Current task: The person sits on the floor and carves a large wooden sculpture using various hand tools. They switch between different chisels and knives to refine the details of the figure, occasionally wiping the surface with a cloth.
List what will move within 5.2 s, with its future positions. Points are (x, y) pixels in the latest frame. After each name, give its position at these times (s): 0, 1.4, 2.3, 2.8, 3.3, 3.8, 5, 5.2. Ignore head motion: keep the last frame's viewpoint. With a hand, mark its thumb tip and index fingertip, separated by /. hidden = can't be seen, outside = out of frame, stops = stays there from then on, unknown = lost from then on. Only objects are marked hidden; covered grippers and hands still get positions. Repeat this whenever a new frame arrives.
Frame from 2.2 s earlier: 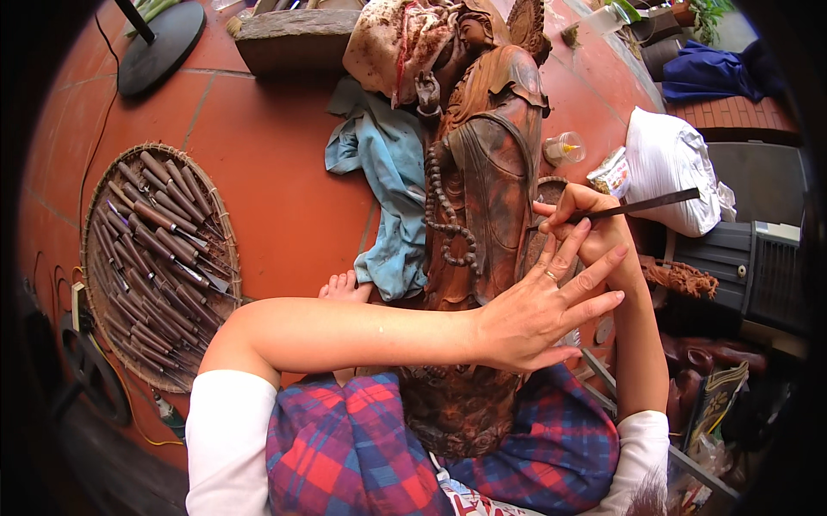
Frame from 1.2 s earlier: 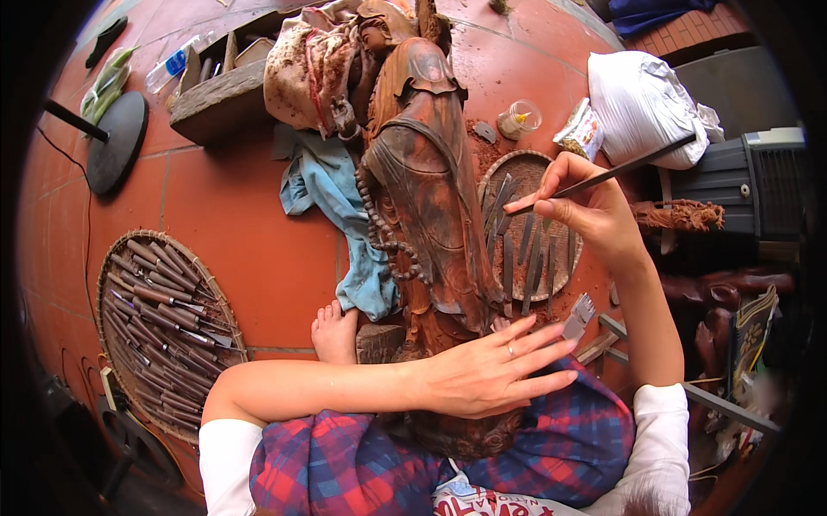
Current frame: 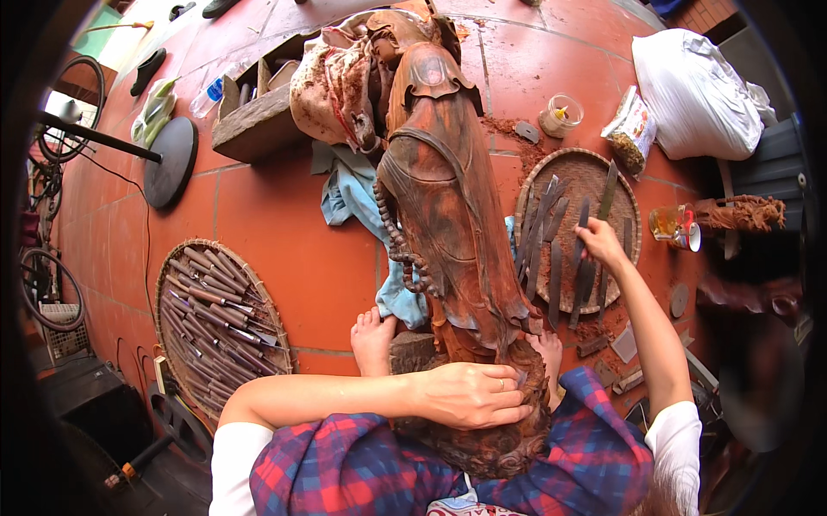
wide flat scraper blade with rounded end: (580, 237) (508, 194) (534, 209) (522, 192) (524, 195) (548, 221) (522, 200) (516, 187)
left hand: (499, 416)/(529, 406) (580, 351)/(615, 303) (582, 344)/(623, 289) (579, 337)/(619, 274) (577, 343)/(615, 275) (570, 362)/(609, 305) (575, 326)/(612, 268) (579, 324)/(612, 268)
right hand: (572, 229)/(575, 231) (495, 240)/(493, 233) (511, 239)/(502, 234) (506, 226)/(497, 220) (511, 223)/(502, 215) (507, 234)/(523, 230) (487, 200)/(504, 191) (486, 203)/(504, 193)

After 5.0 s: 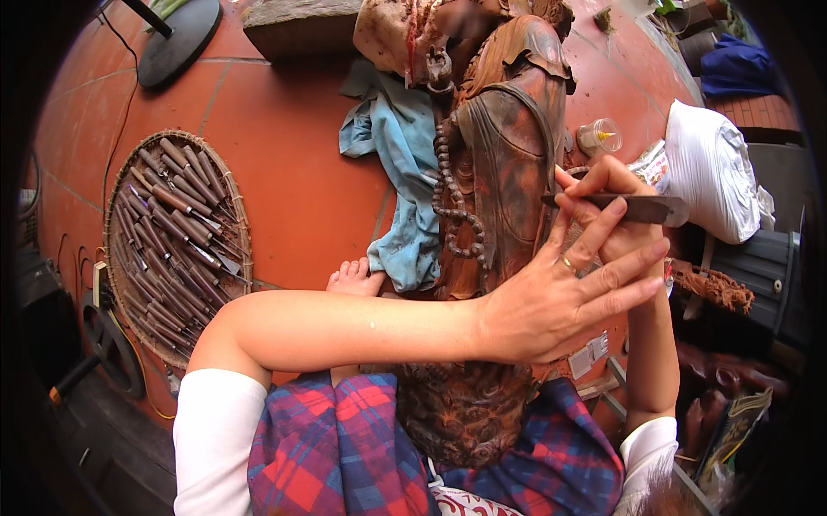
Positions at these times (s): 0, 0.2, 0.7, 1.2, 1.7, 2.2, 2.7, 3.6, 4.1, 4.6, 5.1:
wide flat scraper blade with rounded end: (618, 208) (616, 194) (619, 226) (622, 211) (630, 209) (623, 216) (622, 228) (622, 213) (622, 210) (671, 212) (670, 221)
left hand: (595, 334)/(656, 294) (599, 333)/(655, 294) (582, 352)/(648, 323) (582, 347)/(654, 302) (585, 344)/(657, 290) (583, 354)/(653, 307) (577, 365)/(648, 319) (576, 355)/(649, 301) (580, 349)/(653, 300) (540, 326)/(586, 294) (511, 220)/(530, 148)
right hand: (563, 191)/(582, 189) (559, 193)/(580, 191) (558, 205)/(579, 205) (568, 201)/(567, 184) (571, 196)/(574, 185) (565, 204)/(568, 195) (565, 218)/(569, 209) (566, 204)/(571, 195) (564, 194)/(571, 186) (634, 179)/(625, 167) (636, 191)/(627, 184)

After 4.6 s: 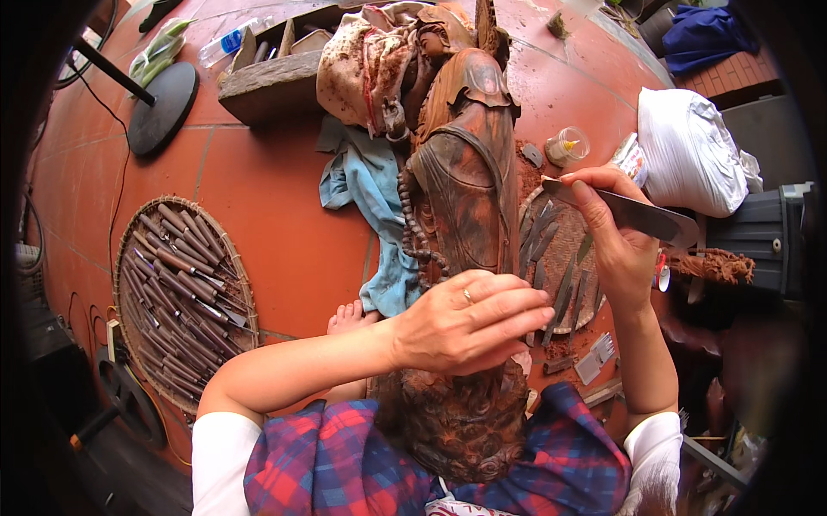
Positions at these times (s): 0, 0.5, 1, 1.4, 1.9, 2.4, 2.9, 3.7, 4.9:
wide flat scraper blade with rounded end: (623, 213) (630, 219) (620, 228) (610, 228) (597, 231) (603, 230) (607, 263) (610, 247) (592, 238)
stained white cloth: (367, 71) (367, 71) (367, 71) (367, 71) (367, 71) (372, 62) (391, 75) (388, 46) (388, 46)
left hand: (516, 342)/(551, 308) (473, 251)/(478, 182) (470, 264)/(487, 218) (482, 265)/(491, 234) (501, 308)/(470, 295) (376, 49)/(361, 42) (400, 35)/(388, 34) (402, 39)/(401, 39) (411, 36)/(414, 40)
right hand: (580, 190)/(569, 181) (589, 199)/(580, 194) (582, 214)/(573, 208) (571, 214)/(564, 213) (564, 222)/(558, 224) (577, 224)/(570, 227) (592, 252)/(589, 253) (597, 230)/(593, 226) (597, 234)/(590, 224)

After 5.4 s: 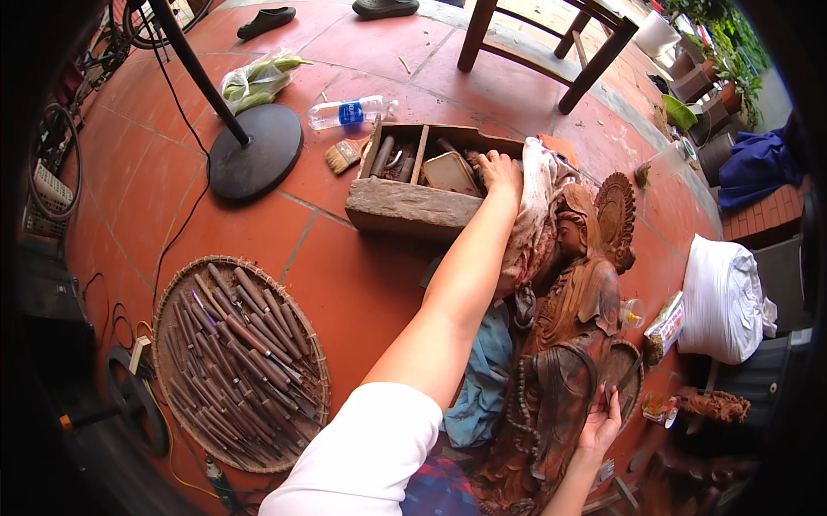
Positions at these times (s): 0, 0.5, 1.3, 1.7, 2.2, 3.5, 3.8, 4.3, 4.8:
wide flat scraper blade with rounded end: (603, 392) (606, 393) (599, 392) (602, 406) (715, 414) (584, 315) (635, 276) hidden hidden
stained white cloth: (534, 217) (534, 217) (534, 217) (534, 217) (534, 217) (534, 217) (508, 225) (539, 248) (551, 233)
blue-grey sandpaper sheet: (489, 152) (462, 139) (456, 148) stops
left hand: (509, 173)/(506, 167) (454, 157)/(453, 130) (495, 167)/(476, 157) (529, 200)/(523, 199) (474, 167)/(473, 165) (480, 174)/(456, 145) (539, 158)/(516, 114) (595, 251)/(597, 229) (525, 188)/(532, 194)
right hand: (617, 394)/(616, 388) (616, 393)/(614, 387) (610, 393)/(605, 386) (610, 394)/(602, 386) (719, 394)/(707, 383) (586, 318)/(591, 319) (632, 268)/(630, 280) (589, 190)/(596, 179) (603, 215)/(608, 208)

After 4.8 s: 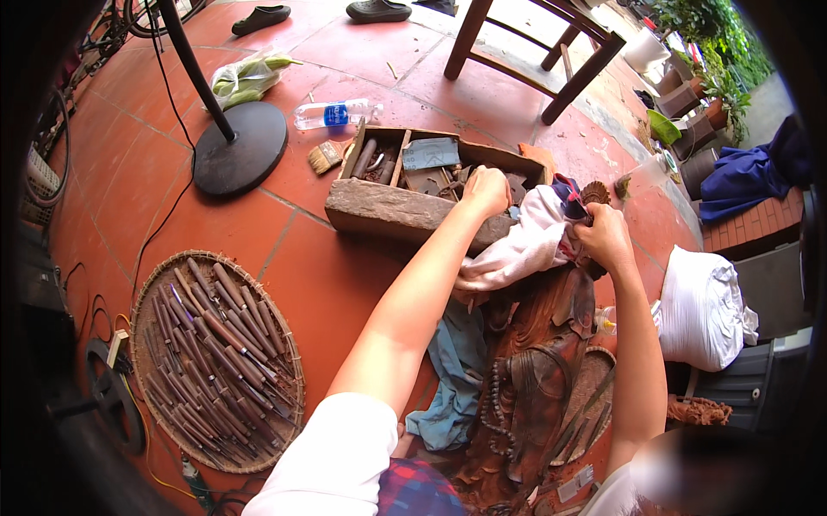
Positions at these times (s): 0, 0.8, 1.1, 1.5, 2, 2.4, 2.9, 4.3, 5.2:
wide flat scraper blade with rounded end: hidden (553, 160) (683, 383) (599, 509) (562, 484) (550, 489) (545, 488) (531, 490) (534, 490)
stained white cloth: (527, 240) (484, 245) stops
small folded sandpaper piece: hidden (451, 151) (453, 297) (496, 412) (540, 409) (542, 409) (549, 430) (520, 445) (394, 377)
left hand: (503, 196)/(509, 202) (437, 162)/(431, 145) (420, 301)/(420, 292) (490, 413)/(481, 417) (524, 428)/(526, 430) (526, 435)/(533, 432) (532, 451)/(538, 453) (498, 470)/(505, 467) (390, 372)/(386, 366)
right hand: (579, 224)/(585, 217) (532, 171)/(525, 182) (659, 396)/(646, 378) (601, 512)/(592, 503) (561, 490)/(554, 480) (549, 495)/(543, 486) (543, 496)/(538, 486) (531, 500)/(525, 488) (528, 497)/(525, 489)

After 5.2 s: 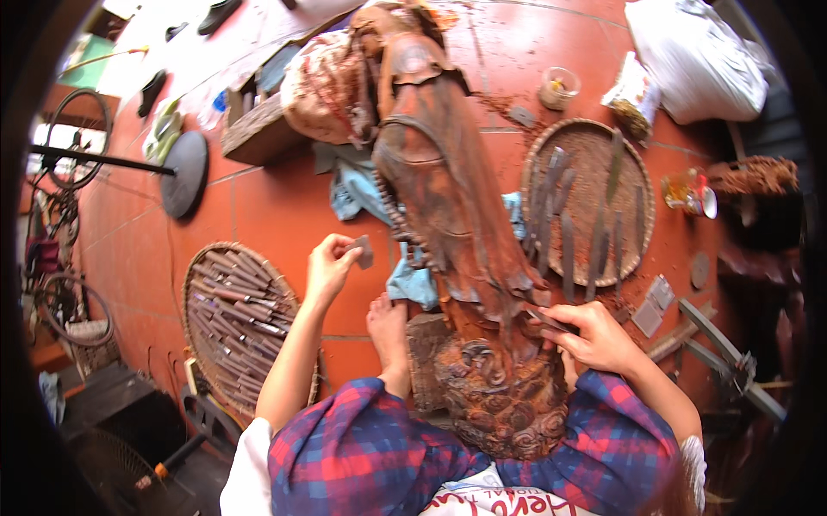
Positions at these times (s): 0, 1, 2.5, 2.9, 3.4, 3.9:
wide flat scraper blade with rounded end: (553, 321) (569, 322) (567, 281) (558, 283) (559, 262) (559, 263)
small folded sandpaper piece: (362, 252) (374, 289) (366, 285) stops
left hand: (354, 248)/(349, 245) (372, 288)/(363, 282) (478, 338)/(495, 271) (488, 340)/(503, 258) (485, 335)/(505, 258) (480, 340)/(499, 260)
right hand: (548, 335)/(542, 324) (565, 335)/(561, 322) (529, 284)/(532, 260) (516, 276)/(531, 259) (517, 268)/(532, 263) (512, 262)/(529, 262)

